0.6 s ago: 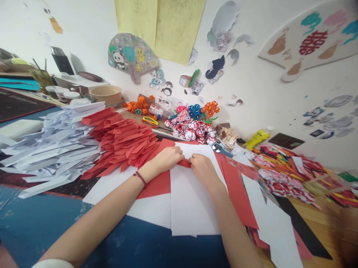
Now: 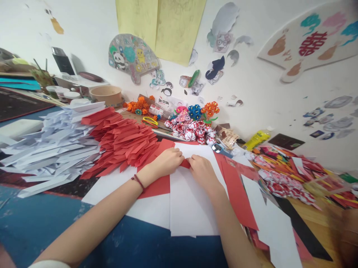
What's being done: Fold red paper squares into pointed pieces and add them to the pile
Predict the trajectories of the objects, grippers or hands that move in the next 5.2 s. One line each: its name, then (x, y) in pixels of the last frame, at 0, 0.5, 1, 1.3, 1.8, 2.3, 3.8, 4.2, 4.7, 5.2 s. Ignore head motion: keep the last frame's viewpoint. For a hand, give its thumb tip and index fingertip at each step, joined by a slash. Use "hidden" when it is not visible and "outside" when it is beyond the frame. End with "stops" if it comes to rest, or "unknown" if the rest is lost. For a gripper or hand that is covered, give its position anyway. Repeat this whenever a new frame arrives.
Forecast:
left hand: (179, 161)/(179, 163) (177, 161)/(178, 163) (173, 158)/(180, 156) (176, 164)/(179, 157) (178, 160)/(175, 163) (176, 160)/(177, 161) (176, 159)/(175, 161) (177, 158)/(182, 158) (175, 158)/(178, 162) (178, 154)/(184, 155)
right hand: (194, 164)/(190, 166) (194, 164)/(187, 163) (199, 165)/(189, 158) (197, 170)/(190, 159) (193, 168)/(189, 162) (192, 165)/(191, 166) (193, 162)/(193, 166) (192, 163)/(195, 165) (194, 165)/(196, 165) (195, 165)/(195, 161)

